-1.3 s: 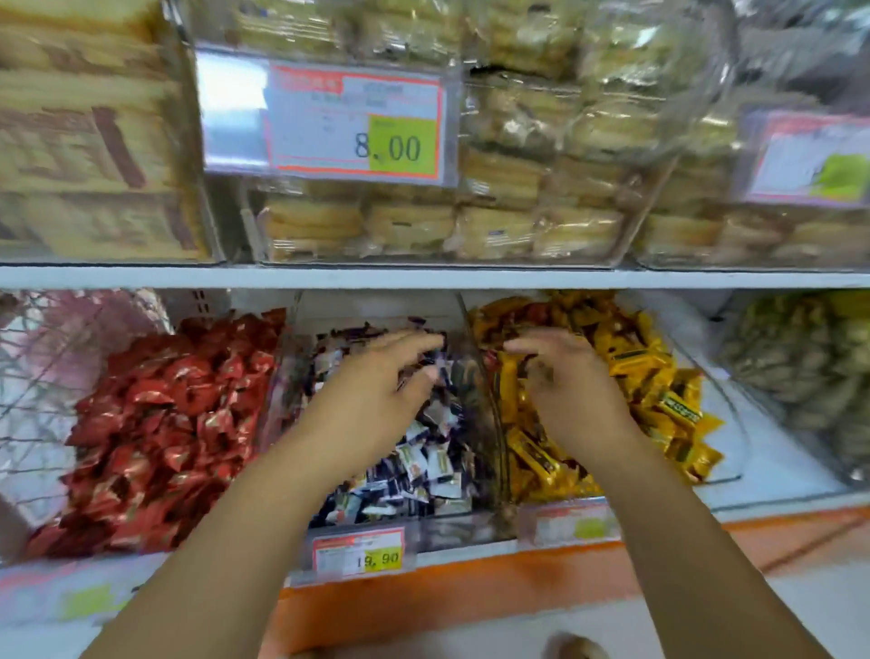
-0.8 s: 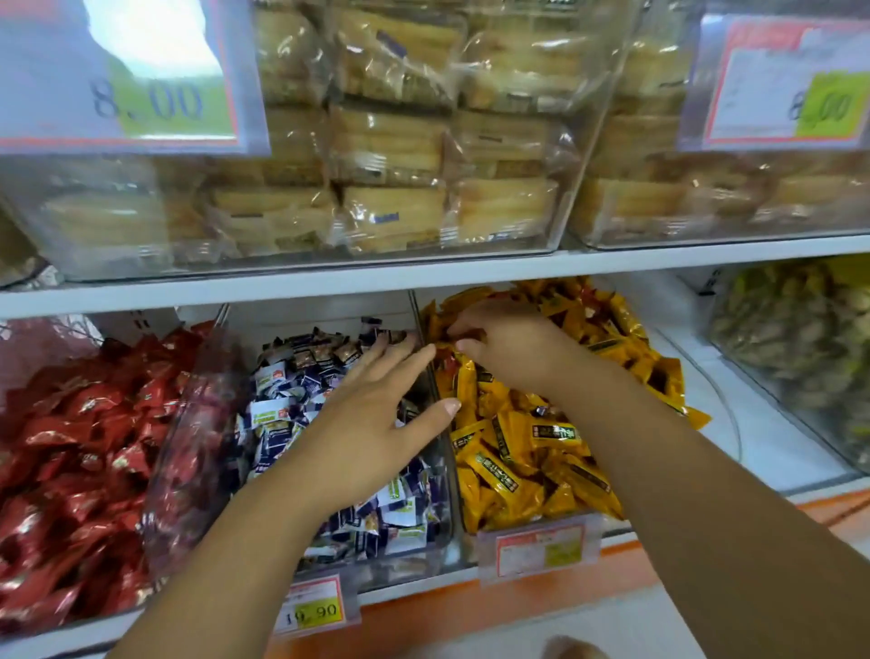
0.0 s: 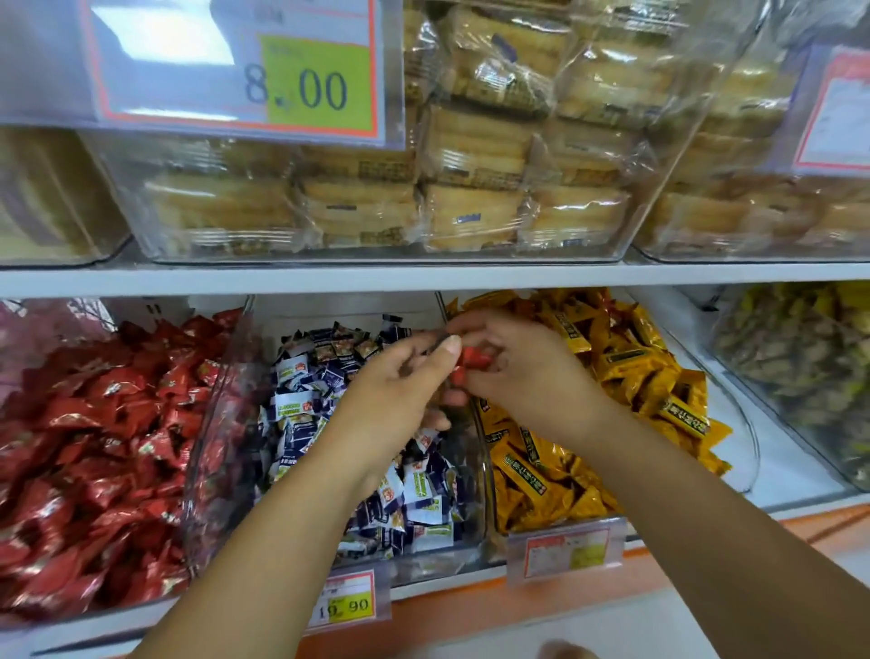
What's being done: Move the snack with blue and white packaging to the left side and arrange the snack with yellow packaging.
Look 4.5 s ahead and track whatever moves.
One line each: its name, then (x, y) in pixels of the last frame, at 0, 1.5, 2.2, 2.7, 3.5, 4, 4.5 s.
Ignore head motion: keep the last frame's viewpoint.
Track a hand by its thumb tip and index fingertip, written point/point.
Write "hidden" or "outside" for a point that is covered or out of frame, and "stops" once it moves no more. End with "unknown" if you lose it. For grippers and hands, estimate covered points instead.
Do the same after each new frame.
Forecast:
red wrapped candy: (469, 361) (420, 371) (433, 372) (363, 358) (367, 365) (294, 359) hidden
red wrapped candy: hidden (491, 322) (494, 371) (402, 376) (401, 386) (334, 390) hidden
red wrapped candy: hidden hidden hidden hidden (486, 322) (404, 484) (378, 498)
left hand: (454, 342)/(459, 340) (449, 360)/(452, 338) (484, 365)/(483, 348) (412, 362)/(406, 350) (417, 370)/(411, 356) (351, 371)/(341, 355) (113, 346)/(126, 314)
right hand: (454, 377)/(437, 333) (486, 332)/(476, 309) (469, 383)/(462, 314) (549, 301)/(518, 305) (478, 329)/(473, 313) (410, 393)/(391, 340) (369, 506)/(349, 450)

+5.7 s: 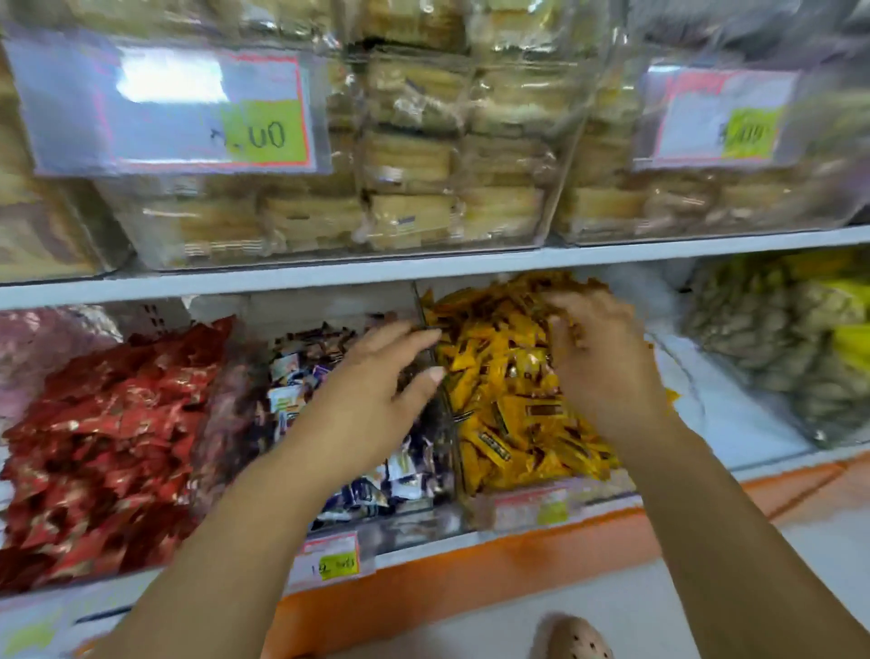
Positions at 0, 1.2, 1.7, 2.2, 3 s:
red wrapped candies: hidden hidden (563, 293) (586, 311) (503, 337)
pile of yellow wrapped snacks: (523, 387) hidden (527, 413) (551, 404) (551, 404)

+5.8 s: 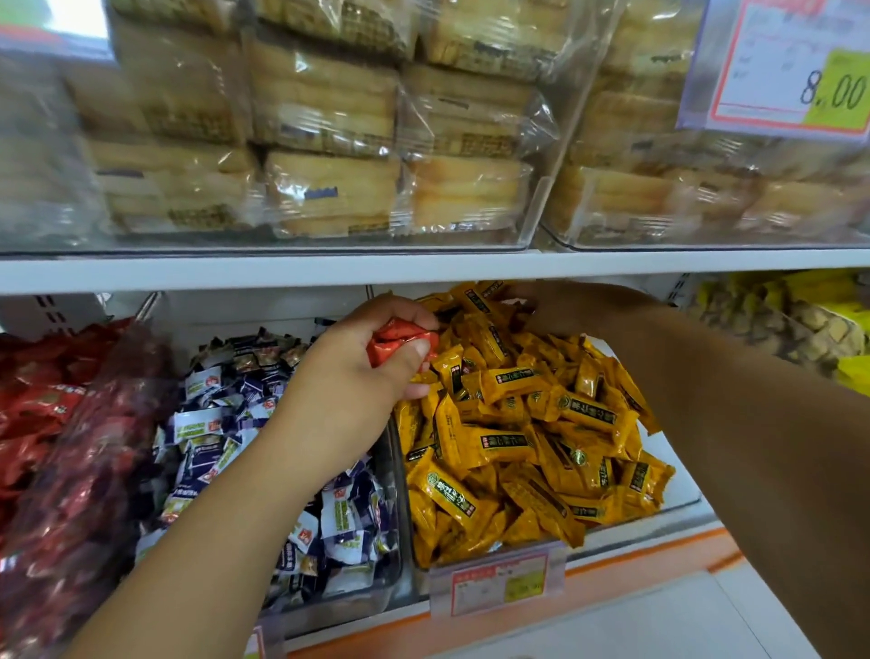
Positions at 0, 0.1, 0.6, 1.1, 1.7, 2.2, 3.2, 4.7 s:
red wrapped candies: (400, 344) (401, 344) (403, 342) (424, 348) (394, 355) (422, 370) (407, 363) hidden
red wrapped candy: hidden hidden (527, 298) (504, 331) (562, 330) (544, 333) (572, 369) hidden
red wrapped candy: hidden hidden hidden (517, 374) (510, 403) (510, 403) (526, 382) hidden
left hand: (423, 339)/(442, 325) (424, 338)/(441, 326) (425, 335)/(441, 322) (463, 355)/(459, 333) (443, 370)/(434, 352) (460, 384)/(459, 363) (452, 359)/(453, 367) (91, 401)/(85, 321)
right hand: (494, 320)/(489, 318) (497, 325)/(488, 314) (517, 315)/(499, 312) (511, 352)/(480, 328) (559, 324)/(543, 303) (529, 329)/(507, 301) (519, 373)/(530, 375) (273, 367)/(249, 323)

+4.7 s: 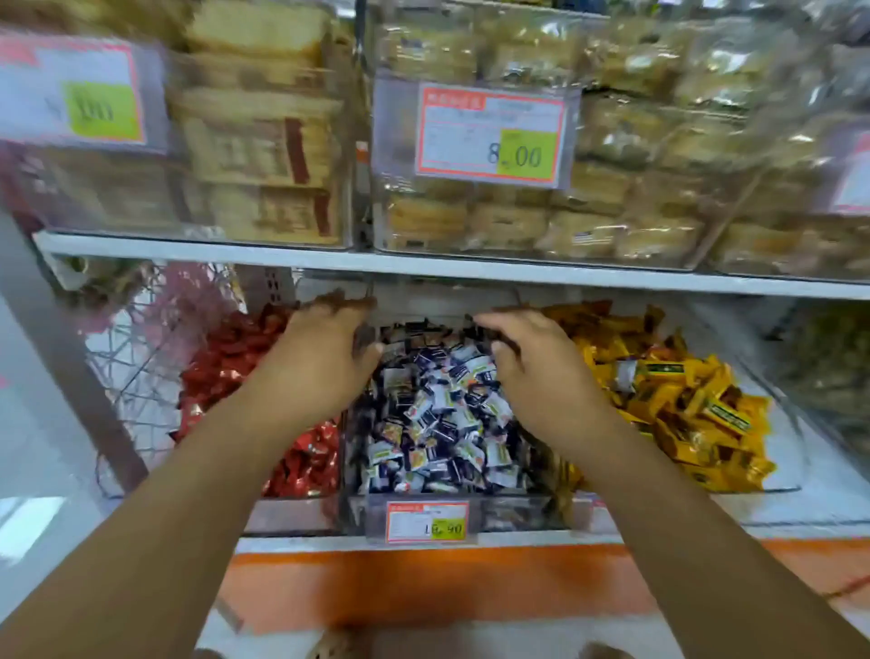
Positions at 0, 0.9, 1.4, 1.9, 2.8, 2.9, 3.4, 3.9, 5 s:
red wrapped candy: hidden hidden hidden (646, 342) (610, 348) (608, 349) stops
red wrapped candy: (614, 306) (614, 306) (614, 306) (614, 306) (607, 312) (623, 306) (617, 340) (615, 342) (613, 350)
left hand: (382, 345)/(371, 297) (474, 317)/(471, 300) (611, 380)/(608, 344) (662, 381)/(641, 319) (621, 350)/(626, 334) (623, 351)/(624, 337) (625, 348)/(628, 338) stops
right hand: (497, 336)/(476, 307) (594, 324)/(590, 314) (658, 352)/(654, 337) (659, 334)/(651, 329) (611, 312)/(609, 316) (626, 302)/(619, 305) (640, 315)/(636, 311) (667, 342)/(659, 353) (675, 309)/(662, 309)

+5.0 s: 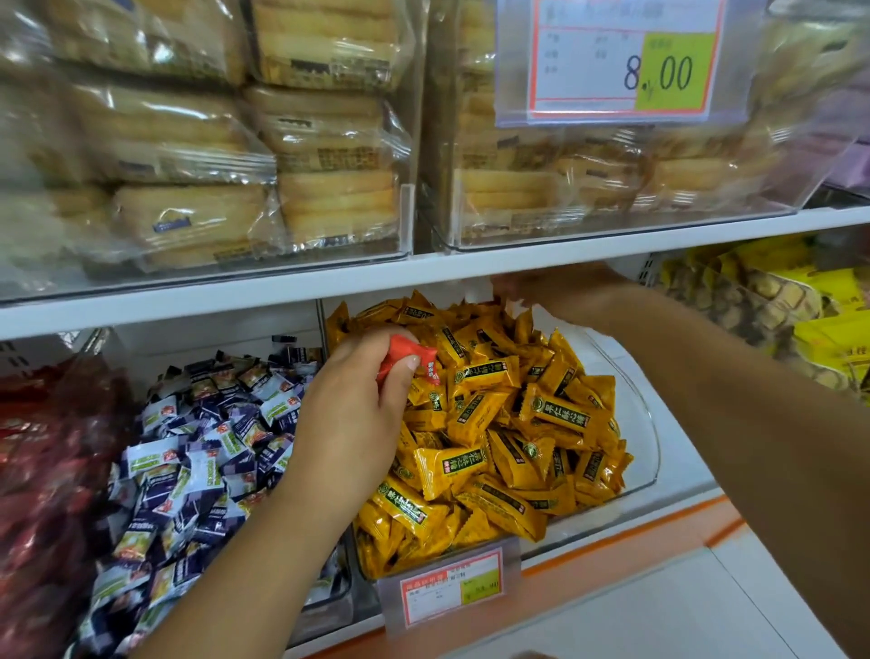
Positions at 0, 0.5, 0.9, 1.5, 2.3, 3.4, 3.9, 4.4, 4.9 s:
red wrapped candy: (394, 361) (396, 350) (397, 359) (301, 336) hidden hidden hidden hidden hidden
red wrapped candy: (419, 357) (421, 363) (419, 367) (335, 348) hidden hidden hidden hidden hidden
red wrapped candy: hidden (503, 300) (513, 311) (428, 322) (16, 389) hidden hidden hidden hidden
blue and white wrapped candy: hidden hidden (487, 316) (399, 335) hidden hidden hidden hidden hidden
left hand: (412, 355)/(421, 338) (417, 354)/(415, 360) (428, 358)/(415, 350) (334, 323)/(330, 331) outside (398, 385)/(400, 324) (398, 387)/(407, 326) stops
right hand: (497, 287)/(485, 289) (495, 310)/(494, 314) (509, 318)/(498, 305) (425, 331)/(413, 310) outside unknown

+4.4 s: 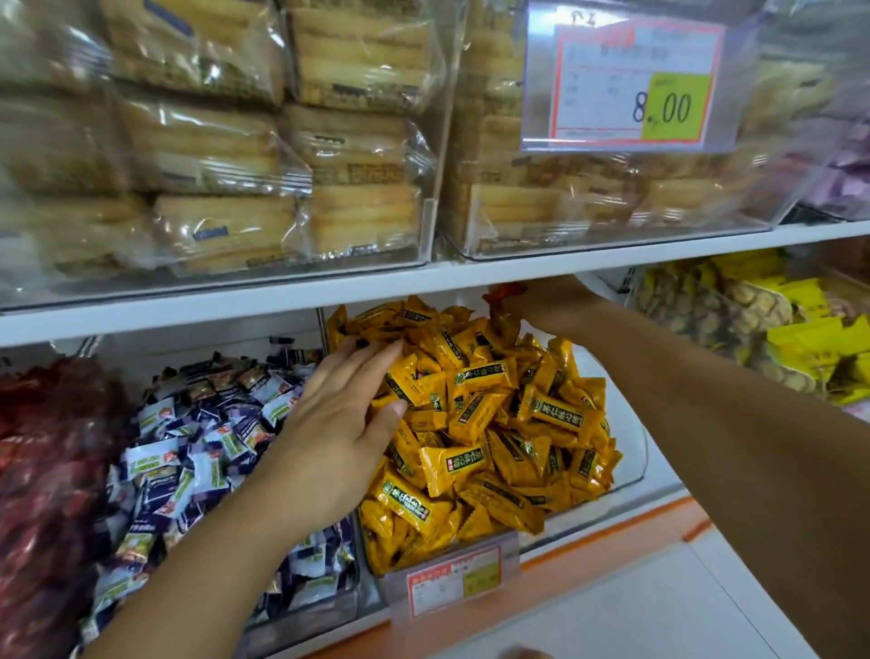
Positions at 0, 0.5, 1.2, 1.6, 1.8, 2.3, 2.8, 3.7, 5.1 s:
blue and white wrapped candy: hidden hidden (428, 348) (386, 368) (393, 365) (391, 362) (290, 323) hidden hidden
red wrapped candy: (503, 295) (492, 303) (470, 320) hidden hidden hidden hidden (149, 351) hidden
pile of yellow wrapped snacks: (476, 428) (476, 428) (476, 428) (476, 428) (476, 428) (476, 428) (476, 428) (476, 428) (452, 441)
left hand: (405, 392)/(408, 326) (404, 394)/(407, 325) (431, 388)/(401, 324) (390, 369)/(395, 357) (398, 365)/(403, 350) (396, 364)/(398, 346) (296, 329)/(307, 334) outside (354, 393)/(330, 333)
right hand: (507, 295)/(496, 292) (477, 317)/(465, 329) (433, 347)/(428, 331) (454, 282)/(454, 287) (430, 315)/(423, 312) (448, 308)/(450, 314) (484, 292)/(494, 308) (100, 356)/(134, 353) (372, 328)/(361, 326)

